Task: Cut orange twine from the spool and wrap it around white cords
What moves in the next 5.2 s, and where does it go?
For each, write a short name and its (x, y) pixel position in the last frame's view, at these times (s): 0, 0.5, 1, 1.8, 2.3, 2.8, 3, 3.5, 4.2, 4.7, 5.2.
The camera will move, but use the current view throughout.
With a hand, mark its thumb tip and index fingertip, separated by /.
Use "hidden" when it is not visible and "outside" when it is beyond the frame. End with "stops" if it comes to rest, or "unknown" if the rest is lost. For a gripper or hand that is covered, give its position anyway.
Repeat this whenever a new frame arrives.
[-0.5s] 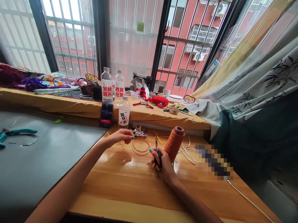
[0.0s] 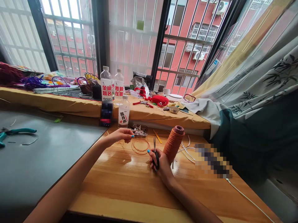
orange twine spool: (173, 144) (173, 144) (173, 144) (173, 144) (173, 144) (171, 146) (163, 152) (163, 151) (194, 155) stops
black-handled scissors: (156, 155) (158, 152) (160, 154) (161, 152) (171, 158) (180, 146) (176, 153) (174, 157) (205, 147) (156, 156) (163, 158)
piece of orange twine: hidden (144, 136) (144, 137) (142, 134) (136, 138) hidden hidden hidden hidden hidden hidden
left hand: (134, 136)/(133, 137) (134, 139)/(133, 140) (134, 139)/(133, 140) (134, 134)/(134, 135) (135, 138)/(135, 139) (144, 141)/(145, 138) (150, 146)/(153, 141) (151, 150)/(152, 151) (133, 132)/(134, 134) (128, 130)/(129, 132) (127, 133)/(128, 135)
right hand: (149, 150)/(150, 153) (152, 146)/(153, 150) (152, 149)/(154, 154) (155, 145)/(155, 148) (163, 152)/(167, 146) (170, 142)/(172, 136) (167, 149)/(164, 144) (165, 152)/(161, 149) (200, 142)/(193, 136) (153, 148)/(149, 148) (159, 150)/(157, 148)

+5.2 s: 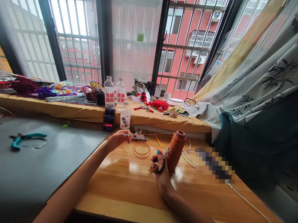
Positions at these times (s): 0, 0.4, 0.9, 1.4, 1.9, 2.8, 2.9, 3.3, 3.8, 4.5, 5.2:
orange twine spool: (175, 151) (175, 151) (175, 151) (175, 151) (175, 151) (175, 151) (175, 151) (175, 151) (175, 151) (183, 154) (168, 165)
black-handled scissors: (162, 160) (160, 160) (167, 154) (170, 151) (157, 158) (164, 153) (166, 153) (166, 152) (166, 152) (183, 164) (184, 153)
piece of orange twine: hidden hidden hidden hidden hidden (139, 132) (139, 132) (140, 132) (141, 137) (133, 139) hidden
left hand: (128, 136)/(128, 138) (126, 136)/(126, 137) (126, 136)/(126, 137) (125, 135)/(127, 136) (121, 130)/(121, 132) (116, 127)/(117, 129) (116, 127)/(116, 129) (117, 128)/(118, 130) (133, 136)/(134, 138) (136, 140)/(136, 143) (146, 146)/(150, 149)
right hand: (158, 153)/(157, 151) (154, 153)/(154, 151) (159, 146)/(161, 142) (164, 145)/(162, 143) (149, 153)/(148, 153) (158, 147)/(154, 148) (159, 147)/(156, 149) (160, 147)/(157, 151) (160, 146)/(156, 147) (170, 154)/(180, 146) (172, 150)/(174, 140)

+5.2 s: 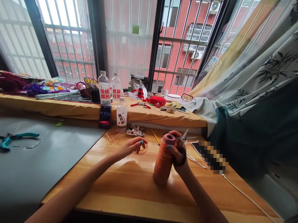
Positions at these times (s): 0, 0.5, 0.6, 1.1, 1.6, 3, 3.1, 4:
orange twine spool: (164, 160) (160, 160) (160, 158) (163, 147) (171, 144) stops
black-handled scissors: (181, 147) (167, 155) (167, 154) (171, 146) (200, 147) (157, 153) (156, 153) (159, 152)
piece of orange twine: hidden hidden hidden hidden (143, 129) (139, 130) stops
left hand: (142, 142)/(146, 145) (148, 150)/(150, 151) (146, 149)/(149, 150) (138, 138)/(142, 137) (132, 131)/(135, 130) (125, 127)/(128, 126) stops
right hand: (168, 145)/(170, 135) (152, 161)/(155, 139) (154, 157)/(156, 137) (160, 146)/(167, 132) (188, 139)/(190, 131) (153, 147)/(151, 151) (151, 148)/(149, 152) (155, 146)/(154, 152)

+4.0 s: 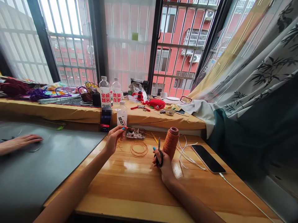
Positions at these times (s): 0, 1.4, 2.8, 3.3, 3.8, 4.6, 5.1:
black-handled scissors: (159, 154) (156, 155) (156, 156) (155, 157) (155, 157) (154, 158) (181, 146)
piece of orange twine: (137, 132) (137, 142) (135, 142) (128, 137) hidden hidden hidden
left hand: (124, 130)/(127, 128) (135, 142)/(137, 143) (134, 143)/(137, 142) (128, 137)/(130, 137) (128, 149)/(127, 146) (134, 148)/(135, 143) (127, 137)/(128, 131)
right hand: (155, 148)/(154, 155) (150, 150)/(150, 154) (150, 152)/(149, 153) (148, 152)/(148, 154) (148, 153)/(148, 155) (148, 154)/(148, 155) (171, 140)/(181, 132)

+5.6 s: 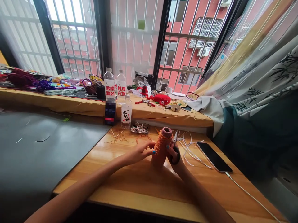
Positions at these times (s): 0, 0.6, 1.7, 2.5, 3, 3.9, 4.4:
orange twine spool: (169, 144) (160, 150) (158, 139) (176, 127) (176, 134) (174, 135) (174, 135)
black-handled scissors: (180, 148) (169, 155) (171, 146) (187, 141) (180, 144) (187, 141) (161, 158)
left hand: (154, 150)/(157, 146) (151, 148)/(153, 149) (144, 145)/(146, 146) (141, 149)/(145, 150) (129, 132)/(133, 131) (121, 127)/(124, 126) (117, 125)/(123, 123)

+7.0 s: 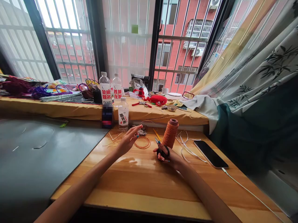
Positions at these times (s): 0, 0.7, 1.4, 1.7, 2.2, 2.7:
orange twine spool: (170, 134) (170, 134) (170, 134) (169, 136) (159, 143) (159, 146)
black-handled scissors: (162, 150) (162, 151) (181, 141) (178, 139) (169, 147) (172, 153)
left hand: (137, 136)/(142, 126) (132, 140)/(138, 135) (136, 144)/(138, 144) (133, 141)/(139, 140) (151, 158)/(154, 151) (151, 155)/(155, 157)
right hand: (158, 142)/(155, 151) (158, 142)/(154, 152) (173, 136)/(187, 129) (169, 137)/(176, 131) (160, 147)/(161, 139) (162, 152)/(158, 146)

